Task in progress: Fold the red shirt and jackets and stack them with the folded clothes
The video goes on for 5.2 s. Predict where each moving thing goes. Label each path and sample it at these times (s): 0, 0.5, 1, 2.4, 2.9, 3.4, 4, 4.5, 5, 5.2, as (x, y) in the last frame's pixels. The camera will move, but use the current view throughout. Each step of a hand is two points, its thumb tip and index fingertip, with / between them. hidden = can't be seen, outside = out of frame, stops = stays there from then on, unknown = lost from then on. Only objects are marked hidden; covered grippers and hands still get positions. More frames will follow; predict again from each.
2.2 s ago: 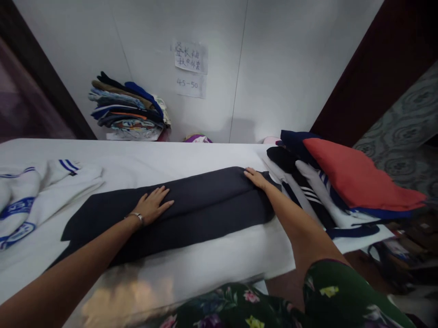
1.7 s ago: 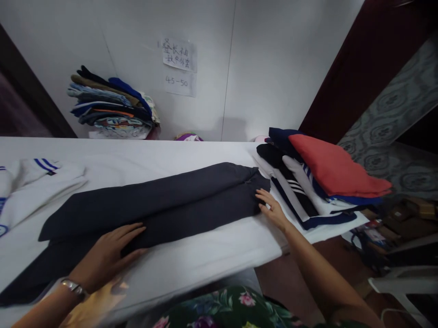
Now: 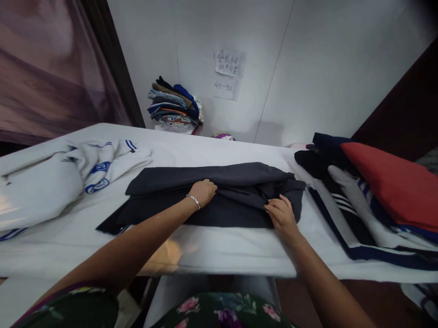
dark gray jacket: (219, 195) (220, 195) (211, 194) (201, 193) (202, 193) (201, 194) (205, 195) (207, 197) (220, 196) (223, 195)
left hand: (215, 193)/(214, 194) (196, 206)/(189, 202) (191, 169)/(179, 169) (189, 180)/(181, 186) (189, 181)/(182, 189) (190, 180)/(182, 189) (189, 181)/(181, 189) (189, 180)/(181, 189) (189, 183)/(183, 190) (187, 186)/(180, 189)
right hand: (270, 209)/(263, 208) (276, 198)/(271, 194) (274, 184)/(273, 182) (271, 179)/(275, 183) (261, 186)/(265, 175) (252, 179)/(254, 174) (253, 163)/(256, 157) (257, 170)/(261, 170) (247, 181)/(248, 174) (246, 185)/(247, 178)

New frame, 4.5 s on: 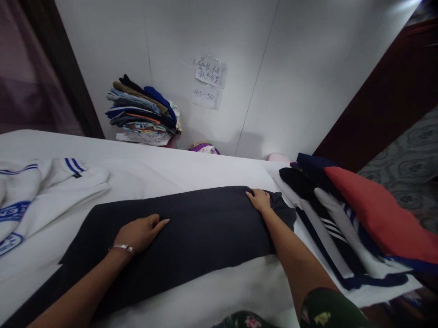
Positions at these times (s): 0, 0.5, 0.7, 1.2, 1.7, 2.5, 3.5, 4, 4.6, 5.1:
dark gray jacket: (192, 235) (208, 231) (212, 229) (213, 234) (214, 232) (185, 235) (186, 230) (187, 230) (189, 230) (192, 230)
left hand: (168, 219)/(155, 232) (168, 223)/(158, 231) (165, 227)/(154, 231) (112, 234)/(110, 234) (114, 233)/(110, 233) (178, 234)/(176, 217) (171, 228)/(176, 218) (172, 221)/(178, 214) stops
right hand: (247, 192)/(250, 191) (237, 207)/(237, 197) (237, 211)/(237, 201) (239, 207)/(238, 200) (243, 212)/(243, 203) (279, 214)/(277, 207) (277, 205)/(275, 206) (271, 208)/(270, 208) (253, 194)/(255, 184) (253, 186)/(251, 187)

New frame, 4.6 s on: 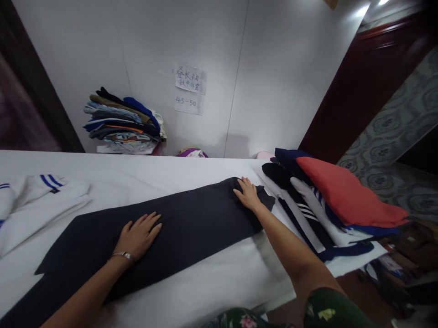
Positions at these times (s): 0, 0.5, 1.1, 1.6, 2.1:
dark gray jacket: (174, 231) (178, 231) (183, 231) (188, 230) (196, 229)
left hand: (157, 227)/(161, 217) (158, 227)/(161, 217) (160, 227)/(162, 217) (162, 227)/(163, 217) (109, 233)/(95, 225)
right hand: (235, 190)/(237, 181) (237, 184)/(236, 185) (225, 193)/(227, 187) (217, 196)/(218, 190) (212, 213)/(211, 204)

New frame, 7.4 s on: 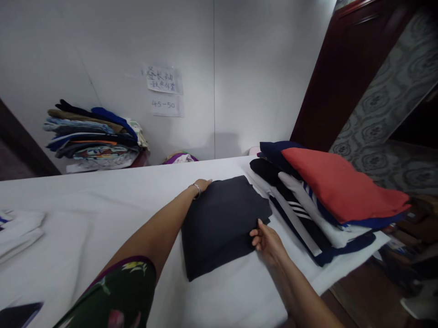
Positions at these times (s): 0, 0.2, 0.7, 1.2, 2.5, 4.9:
dark gray jacket: (222, 223) (223, 220) (224, 220) (222, 214) (224, 224) (207, 221)
left hand: (211, 180)/(208, 186) (213, 180)/(212, 183) (216, 180)/(216, 181) (227, 248)/(226, 234) (223, 246)/(218, 224) (180, 213)/(171, 208)
right hand: (256, 219)/(254, 230) (256, 219)/(260, 233) (258, 218)/(258, 231) (266, 233)/(266, 234) (232, 197)/(233, 190) (242, 205)/(247, 202)

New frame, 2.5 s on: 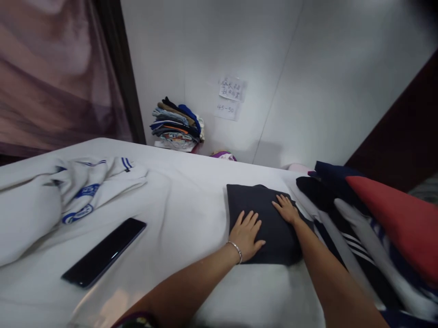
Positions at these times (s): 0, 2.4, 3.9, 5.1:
dark gray jacket: (264, 223) (251, 214) (229, 228) (231, 232)
left hand: (266, 241)/(262, 221) (235, 198)/(226, 192) (212, 211)/(204, 199) (213, 210)/(204, 199)
right hand: (274, 202)/(275, 196) (286, 213)/(289, 213) (237, 191)/(243, 184) (236, 192)/(244, 196)

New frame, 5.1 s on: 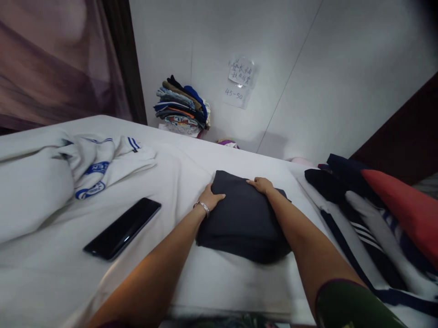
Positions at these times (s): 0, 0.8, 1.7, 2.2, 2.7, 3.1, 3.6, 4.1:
dark gray jacket: (241, 217) (247, 213) (255, 214) (252, 212) stops
left hand: (225, 195)/(215, 184) (227, 194)/(214, 184) (211, 226)/(224, 212) (208, 228)/(216, 229) (208, 229)/(216, 230) (208, 231)/(216, 230) stops
right hand: (246, 179)/(253, 184) (262, 223)/(258, 208) (289, 243)/(277, 229) (290, 250)/(275, 234) (266, 217)/(267, 203) (275, 223)/(276, 210) (265, 193)/(269, 186) (283, 211)/(283, 204)

